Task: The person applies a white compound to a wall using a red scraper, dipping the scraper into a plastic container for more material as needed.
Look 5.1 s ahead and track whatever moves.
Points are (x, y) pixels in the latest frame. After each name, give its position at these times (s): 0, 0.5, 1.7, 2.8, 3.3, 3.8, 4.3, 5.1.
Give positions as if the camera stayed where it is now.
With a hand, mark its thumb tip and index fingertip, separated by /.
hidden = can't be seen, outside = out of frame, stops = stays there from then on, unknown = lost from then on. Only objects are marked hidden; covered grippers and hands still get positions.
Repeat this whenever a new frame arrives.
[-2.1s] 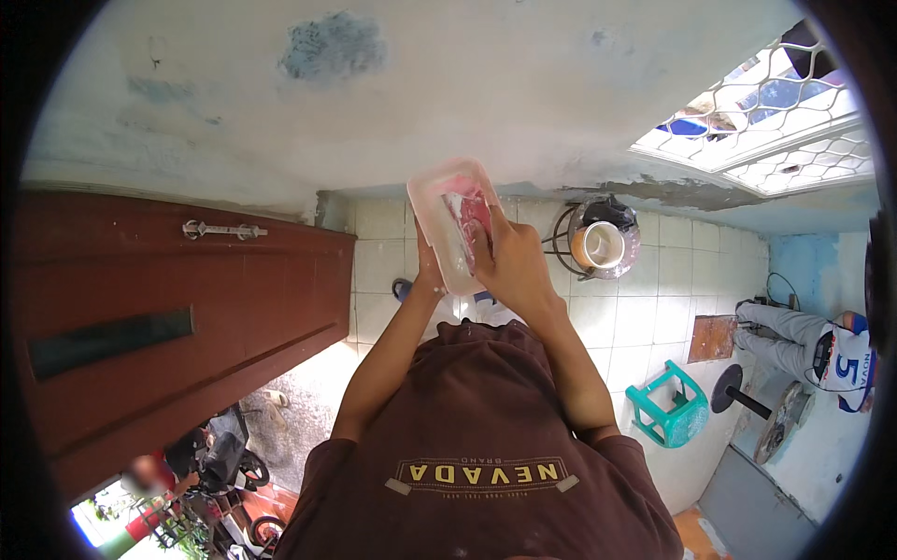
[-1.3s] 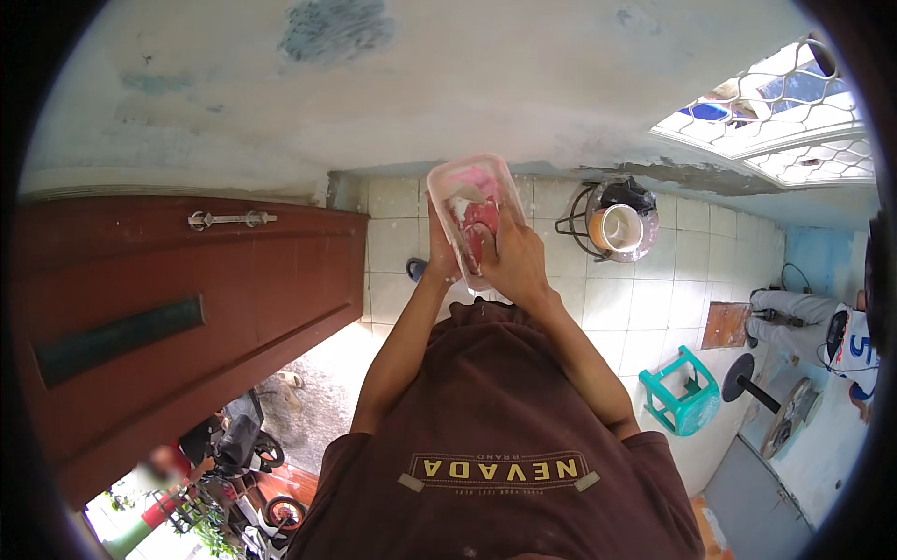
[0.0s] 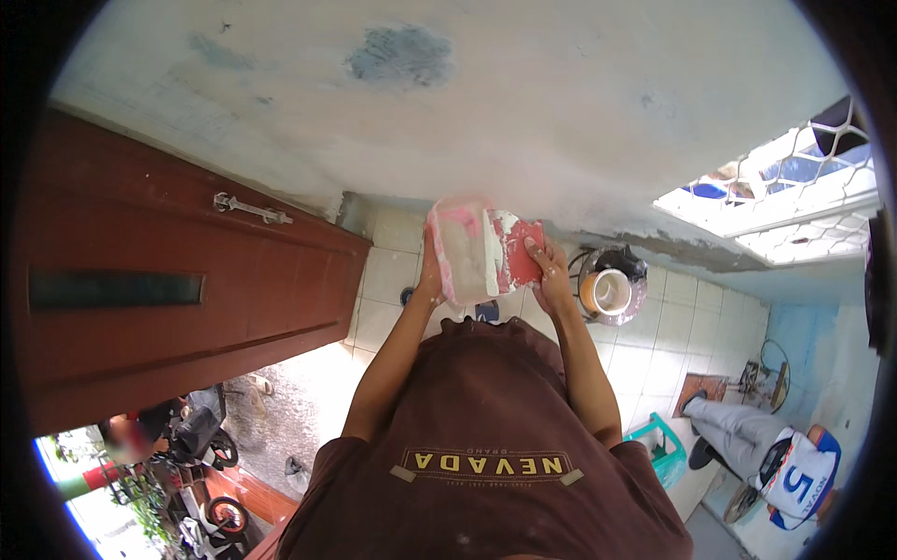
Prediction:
pink plastic container: (465, 252) (399, 258) (351, 207) (344, 206) (347, 203) (342, 203) (338, 205) (330, 209)
red scraper: (514, 251) (481, 186) (474, 77) (511, 116) (404, 87) (337, 37) (354, 47) (323, 59)
left hand: (424, 225)/(458, 215) (355, 257)/(394, 235) (320, 186)/(356, 184) (315, 185)/(350, 184) (319, 184)/(355, 183) (314, 184)/(349, 181) (310, 187)/(345, 185) (301, 193)/(337, 188)
right hand: (529, 238)/(519, 231) (503, 189)/(493, 183) (470, 79)/(476, 85) (502, 126)/(507, 126) (397, 98)/(406, 87) (327, 73)/(334, 45) (339, 73)/(351, 49) (322, 57)/(330, 61)

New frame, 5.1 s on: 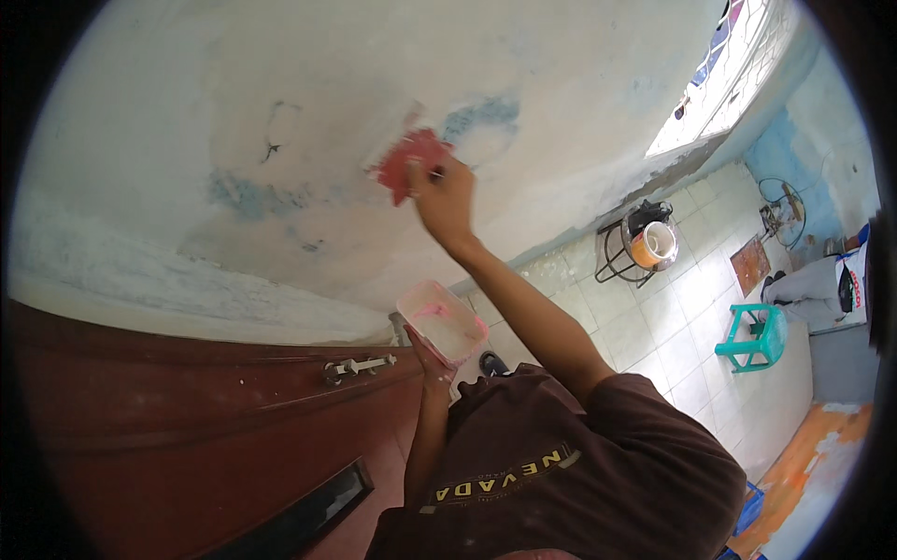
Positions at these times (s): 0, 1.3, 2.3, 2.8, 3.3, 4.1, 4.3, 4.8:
red scraper: (411, 162) (511, 57) (547, 143) (464, 186) (393, 234) (477, 126) (406, 233) (557, 48)
right hand: (413, 159)/(415, 164) (561, 44)/(533, 52) (540, 153)/(541, 151) (468, 203)/(463, 181) (395, 243)/(387, 228) (474, 156)/(471, 132) (423, 237)/(408, 225) (579, 74)/(574, 52)

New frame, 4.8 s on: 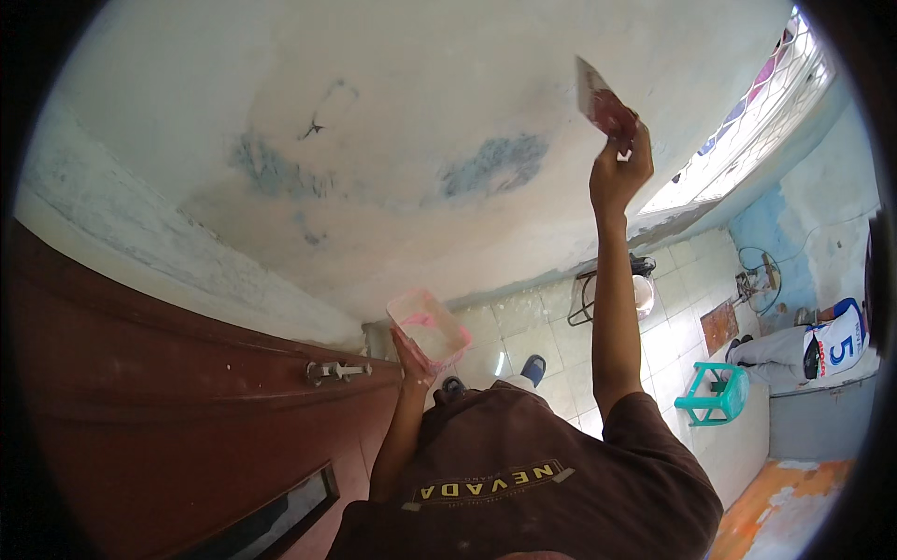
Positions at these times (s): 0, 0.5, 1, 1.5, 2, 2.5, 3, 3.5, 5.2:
pink plastic container: (429, 329) (428, 328) (427, 336) (422, 343) (420, 345) (420, 344) (417, 348) (414, 340) (405, 348)
red scraper: (604, 104) (413, 247) (582, 130) (395, 238) (586, 154) (411, 238) (515, 191) (480, 123) (390, 254)
left hand: (392, 326)/(422, 309) (392, 327)/(422, 311) (387, 334)/(419, 313) (385, 343)/(412, 324) (378, 348)/(406, 325) (382, 345)/(410, 326) (378, 345)/(409, 324) (373, 345)/(401, 321) (368, 350)/(393, 329)
right hand: (617, 131)/(619, 111) (434, 254)/(424, 246) (581, 156)/(584, 139) (419, 245)/(409, 235) (573, 171)/(581, 163) (427, 244)/(420, 239) (529, 207)/(522, 199) (511, 140)/(505, 131) (413, 249)/(400, 249)

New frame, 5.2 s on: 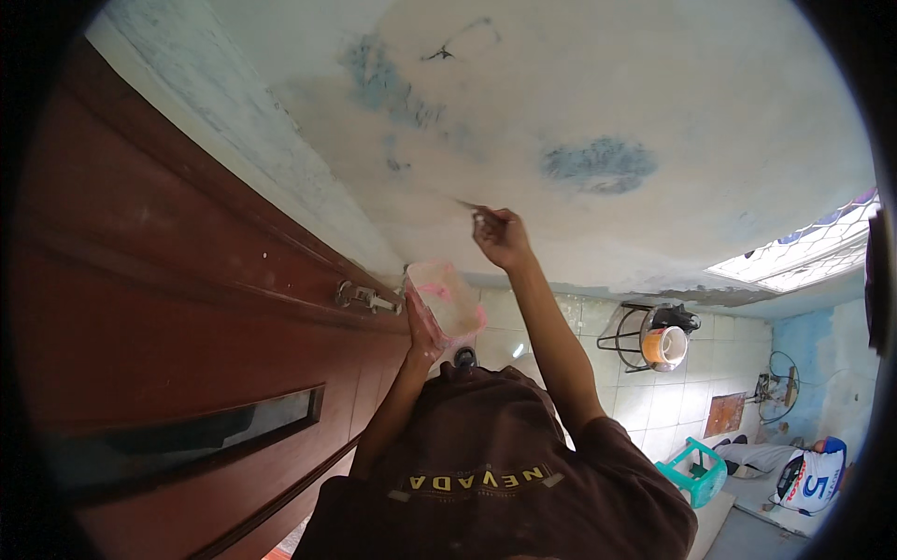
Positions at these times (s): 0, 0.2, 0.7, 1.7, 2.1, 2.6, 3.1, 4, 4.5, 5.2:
pink plastic container: (446, 302) (453, 299) (457, 294) (464, 301) (491, 305) (501, 317) (516, 315) (618, 315) (532, 355) (467, 322)
red scraper: (471, 207) (568, 166) (487, 196) (681, 196) (548, 222) (639, 231) (671, 191) (660, 307) (605, 297) (601, 151)
left hand: (410, 290)/(442, 280) (414, 285)/(447, 274) (417, 285)/(451, 275) (428, 288)/(461, 279) (461, 293)/(490, 281) (471, 314)/(495, 295) (480, 321)/(502, 298) (590, 298)/(618, 279) (496, 358)/(523, 332) (431, 309)/(467, 297)
right hand: (494, 212)/(481, 207) (589, 169)/(577, 156) (511, 191)/(499, 183) (691, 212)/(683, 192) (579, 224)/(570, 219) (657, 229)/(641, 214) (681, 201)/(666, 184) (669, 314)/(672, 301) (625, 289)/(615, 289) (624, 181)/(615, 158)

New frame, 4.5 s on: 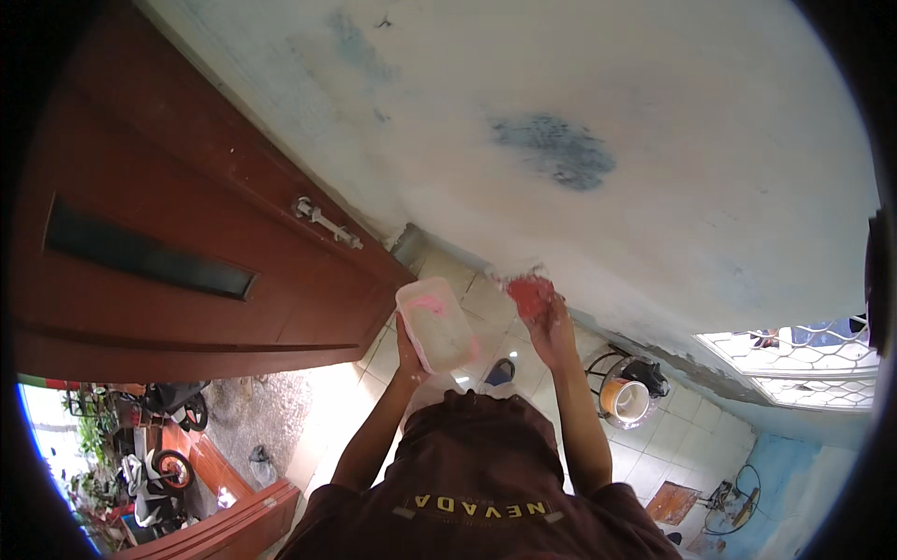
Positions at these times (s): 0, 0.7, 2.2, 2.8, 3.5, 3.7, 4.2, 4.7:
pink plastic container: (437, 325) (391, 272) (385, 247) (370, 270) (378, 280) (372, 282) (412, 272) (370, 283)
red scraper: (526, 291) (546, 131) (603, 148) (423, 177) (441, 211) (439, 199) (638, 218) (418, 200)
left hand: (398, 311)/(439, 300) (363, 249)/(403, 251) (360, 218)/(403, 227) (350, 239)/(385, 248) (349, 255)/(383, 259) (345, 257)/(376, 263) (385, 241)/(422, 253) (336, 261)/(372, 260)
right hand: (552, 290)/(541, 287) (563, 165)/(559, 141) (606, 199)/(610, 167) (440, 178)/(433, 168) (450, 216)/(443, 213) (444, 201)/(438, 196) (638, 242)/(634, 218) (432, 203)/(423, 200)

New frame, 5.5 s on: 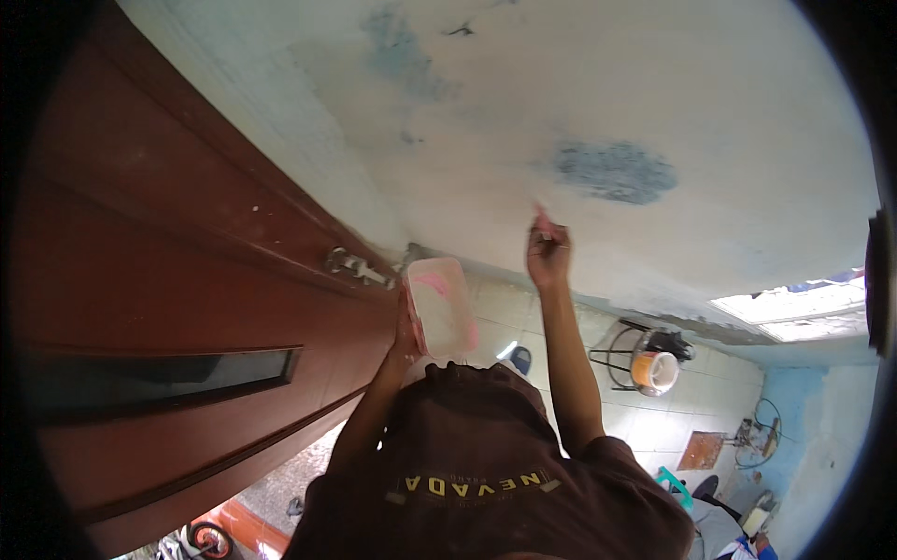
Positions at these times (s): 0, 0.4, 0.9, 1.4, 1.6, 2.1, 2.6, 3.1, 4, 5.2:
pink plastic container: (442, 307) (411, 330) (437, 319) (414, 334) (416, 323) (425, 302) (436, 305) (412, 330) (439, 345) (489, 313)
red scraper: (542, 221) (461, 209) (666, 238) (447, 198) (518, 166) (460, 204) (661, 162) (436, 217) (500, 249) (568, 250)
left hand: (400, 285)/(438, 278) (370, 309)/(408, 303) (400, 299)/(441, 296) (375, 310)/(412, 302) (378, 297)/(414, 290) (384, 277)/(426, 275) (400, 275)/(442, 277) (373, 312)/(409, 303) (396, 330)/(431, 316) (455, 293)/(489, 288)
right hand: (554, 227)/(547, 215) (469, 214)/(461, 205) (660, 261)/(656, 236) (462, 202)/(456, 198) (542, 190)/(535, 173) (478, 205)/(473, 204) (666, 196)/(668, 174) (451, 216)/(445, 215) (513, 244)/(504, 236) (576, 250)/(569, 245)

